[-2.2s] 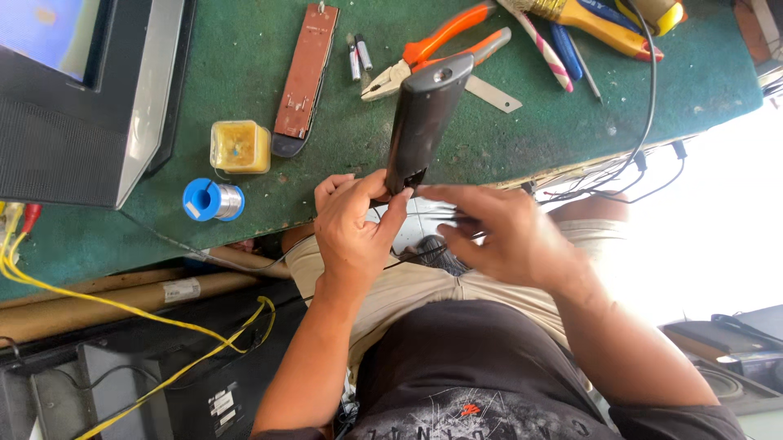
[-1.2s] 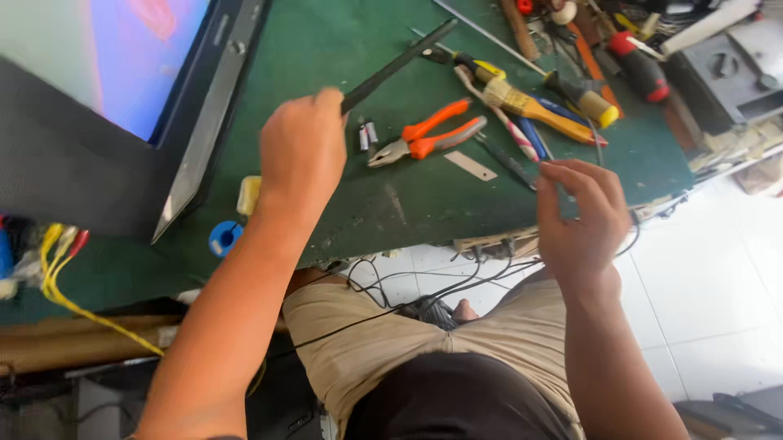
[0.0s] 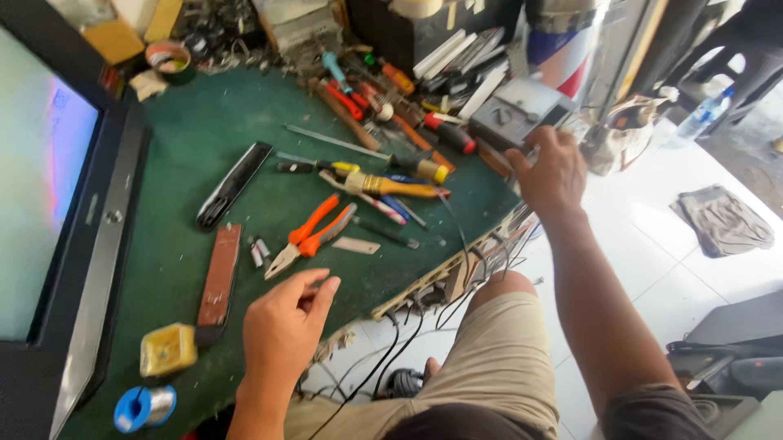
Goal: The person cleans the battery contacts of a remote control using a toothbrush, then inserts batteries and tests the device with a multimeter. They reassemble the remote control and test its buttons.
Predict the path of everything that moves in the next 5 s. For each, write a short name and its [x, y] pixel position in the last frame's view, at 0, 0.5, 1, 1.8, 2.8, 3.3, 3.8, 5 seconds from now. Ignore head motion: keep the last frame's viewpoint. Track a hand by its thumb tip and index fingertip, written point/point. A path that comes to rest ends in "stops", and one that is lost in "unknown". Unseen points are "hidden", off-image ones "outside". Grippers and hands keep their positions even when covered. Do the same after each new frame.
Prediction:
grey analog multimeter: [524, 116] [533, 133] [351, 264] [341, 266] [213, 176] [277, 169] [265, 174] [265, 174]
red test probe: hidden hidden hidden hidden [558, 382] hidden hidden [462, 251]
left hand: [333, 284]/[327, 276] [309, 277]/[321, 265] [327, 270]/[372, 247] [313, 273]/[352, 254] [193, 193]/[210, 180] [263, 174]/[259, 182] [441, 408]/[442, 318] [240, 306]/[247, 276]
right hand: [510, 151]/[527, 146] [560, 180]/[580, 163] [416, 307]/[427, 266] [358, 291]/[352, 292] [695, 364]/[682, 363] unknown

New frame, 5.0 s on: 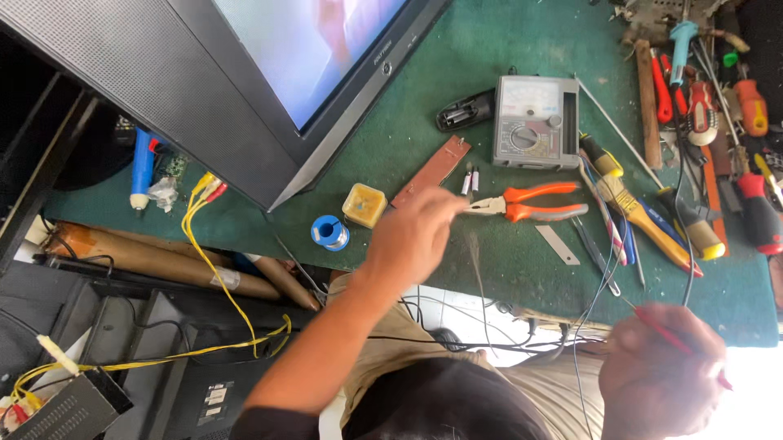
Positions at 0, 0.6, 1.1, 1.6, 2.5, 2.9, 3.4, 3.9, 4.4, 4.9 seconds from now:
red test probe: [673, 340] [656, 356] [611, 333] [514, 253] [555, 284] [559, 284] [555, 283] [558, 283] [535, 266] [500, 249]
black test probe: hidden hidden [497, 262] [484, 259] [458, 252] [465, 254] [465, 254] [464, 254] [455, 254] [448, 253]
small silver and black battery: [466, 182] [461, 178] [478, 216] [497, 261] [508, 252] [508, 252] [508, 252] [508, 252] [500, 252] [490, 255]
left hand: [441, 224]/[466, 206] [460, 188]/[469, 161] [504, 277]/[497, 241] [440, 277]/[466, 238] [479, 252]/[478, 240] [481, 254]/[481, 248] [484, 253]/[483, 248] [480, 252]/[481, 247] [475, 250]/[475, 247] [471, 247]/[471, 243]
right hand: [699, 337]/[672, 326] [679, 380]/[666, 337] [604, 328]/[594, 314] [487, 264]/[499, 250] [538, 271]/[540, 266] [543, 273]/[541, 269] [541, 271]/[537, 268] [543, 269]/[539, 265] [515, 265]/[520, 248] [510, 245]/[490, 234]

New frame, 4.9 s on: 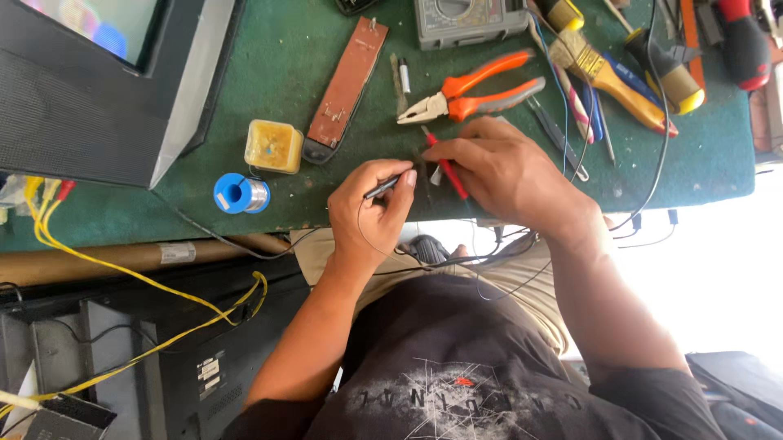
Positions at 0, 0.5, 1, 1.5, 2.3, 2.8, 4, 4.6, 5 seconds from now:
red test probe: [447, 166] [512, 160] [513, 175] stops
black test probe: [387, 186] [391, 183] [399, 172] stops
small silver and black battery: [437, 175] [447, 158] stops
right hand: [458, 157]/[431, 151] [487, 156]/[481, 145] [493, 168]/[489, 164] stops

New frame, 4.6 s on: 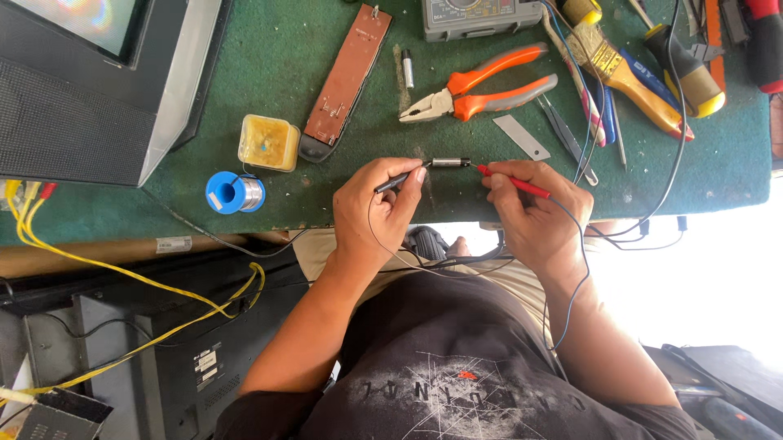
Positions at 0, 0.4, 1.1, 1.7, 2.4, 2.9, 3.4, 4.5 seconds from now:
red test probe: [516, 182] [516, 182] [515, 185] [514, 183] [526, 176] [527, 175] [485, 161] [527, 186]
black test probe: [398, 180] [398, 179] [398, 180] [399, 178] [380, 173] [363, 18] [352, 145] [394, 179]
small silver and black battery: [450, 163] [450, 163] [450, 163] [450, 163] [450, 163] [450, 163] [452, 163] [451, 142]
small silver and black battery: [407, 70] [407, 70] [407, 70] [407, 70] [407, 70] [409, 64] [430, 132] [455, 175]
left hand: [420, 169]/[419, 164] [420, 170]/[418, 164] [420, 170]/[419, 164] [420, 169]/[418, 164] [405, 160]/[406, 152] [419, 72]/[396, 47] [427, 142]/[397, 130] [414, 174]/[425, 149]
right hand: [498, 174]/[491, 173] [497, 174]/[490, 172] [495, 174]/[486, 172] [492, 173]/[485, 172] [507, 165]/[497, 161] [511, 168]/[508, 158] [468, 173]/[482, 140] [506, 183]/[507, 178]

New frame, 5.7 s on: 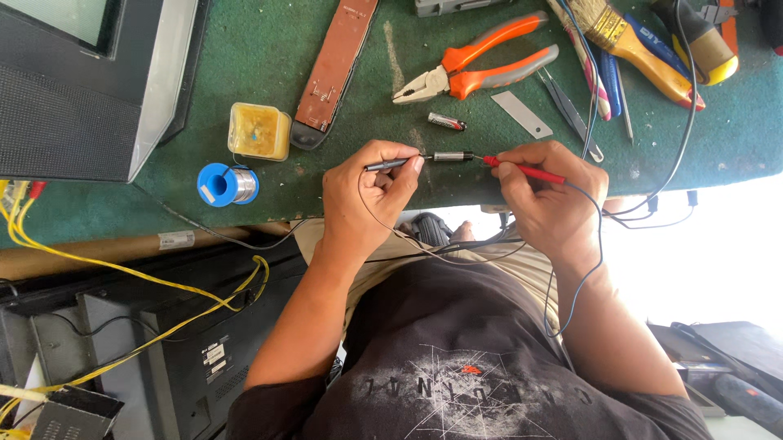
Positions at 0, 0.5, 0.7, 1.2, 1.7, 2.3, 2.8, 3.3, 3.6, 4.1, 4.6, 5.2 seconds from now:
black remote back cover: outside outside outside outside outside outside outside outside outside outside [691, 170] [653, 177]
remote front half with brown circuit board: [334, 67] [334, 67] [334, 67] [334, 67] [334, 67] [334, 67] [334, 67] [334, 67] [334, 67] [334, 67] [334, 67] [339, 51]
red test probe: [526, 170] [524, 169] [524, 170] [523, 172] [522, 171] [534, 168] [525, 264] [500, 277] [488, 273] hidden hidden hidden
left hand: [416, 161]/[415, 155] [419, 161]/[418, 156] [419, 162]/[419, 158] [420, 162]/[420, 158] [421, 161]/[421, 157] [417, 177]/[417, 173] [417, 196]/[424, 141] outside outside [460, 107]/[450, 104] [371, 76]/[349, 40] [351, 79]/[313, 34]
right hand: [508, 160]/[504, 159] [502, 159]/[500, 157] [499, 160]/[499, 158] [498, 161]/[499, 159] [500, 160]/[499, 160] [508, 164]/[504, 158] [495, 262]/[502, 253] [489, 275]/[482, 276] [495, 269]/[470, 266] [532, 243]/[520, 188] [647, 176]/[618, 142] [584, 210]/[598, 180]

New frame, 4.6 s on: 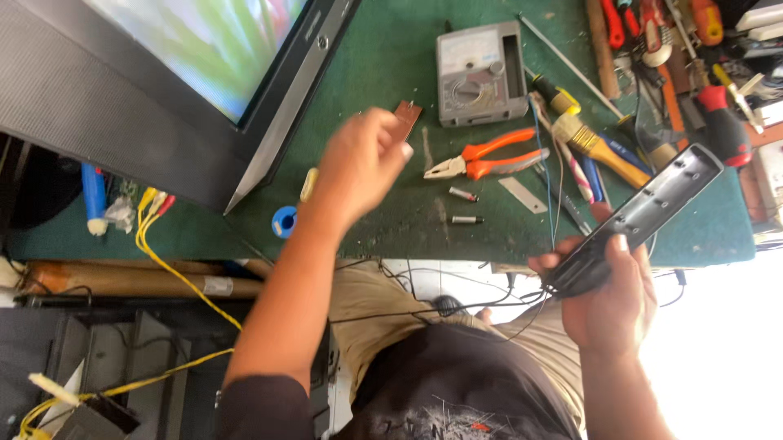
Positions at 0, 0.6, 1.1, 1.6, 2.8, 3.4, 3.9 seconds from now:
black remote back cover: [634, 220] [604, 219] [532, 166] [541, 184] [492, 204] [466, 224] [470, 230]
remote front half with brown circuit board: [401, 125] [392, 135] [446, 172] [462, 204] [431, 220] [419, 222] [420, 228]
left hand: [412, 151]/[399, 129] [396, 156]/[375, 125] [456, 191]/[424, 133] [470, 202]/[460, 170] [440, 218]/[455, 194] [441, 248]/[435, 196] [447, 252]/[438, 198]
right hand: [618, 235]/[595, 210] [568, 257]/[581, 237] [448, 229]/[501, 200] [456, 251]/[506, 213] [506, 261]/[513, 211] [482, 284]/[498, 229] [487, 285]/[499, 231]

